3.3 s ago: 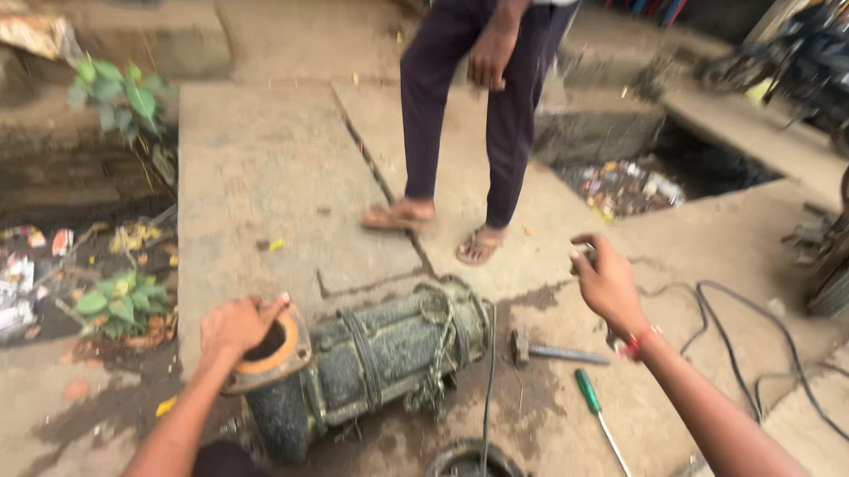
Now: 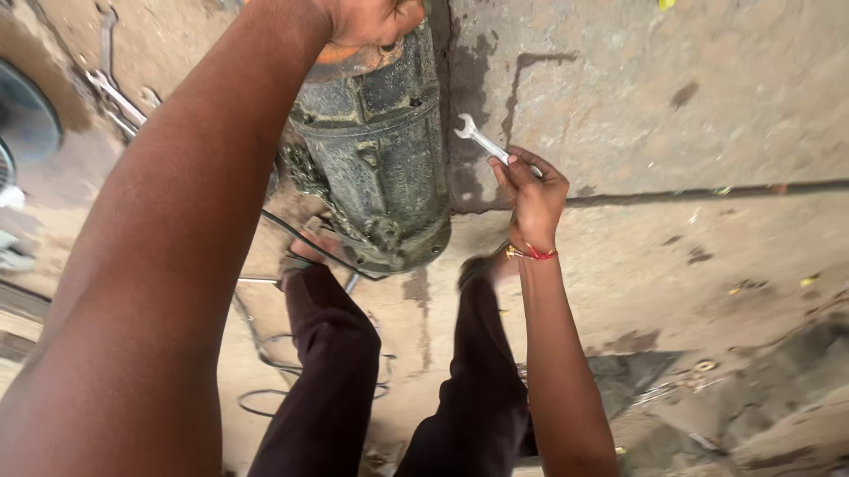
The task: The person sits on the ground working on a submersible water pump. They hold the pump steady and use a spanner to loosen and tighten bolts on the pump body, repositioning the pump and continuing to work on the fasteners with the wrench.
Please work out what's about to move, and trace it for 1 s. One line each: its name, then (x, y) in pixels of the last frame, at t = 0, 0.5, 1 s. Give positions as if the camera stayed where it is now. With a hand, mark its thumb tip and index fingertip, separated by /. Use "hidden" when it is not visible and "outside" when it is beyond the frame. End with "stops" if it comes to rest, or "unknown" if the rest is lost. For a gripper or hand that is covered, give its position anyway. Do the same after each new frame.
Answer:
silver open-ended spanner: (496, 150) (576, 162) (612, 27)
right hand: (513, 159)/(508, 153) (611, 153)/(594, 149) (634, 75)/(629, 73)

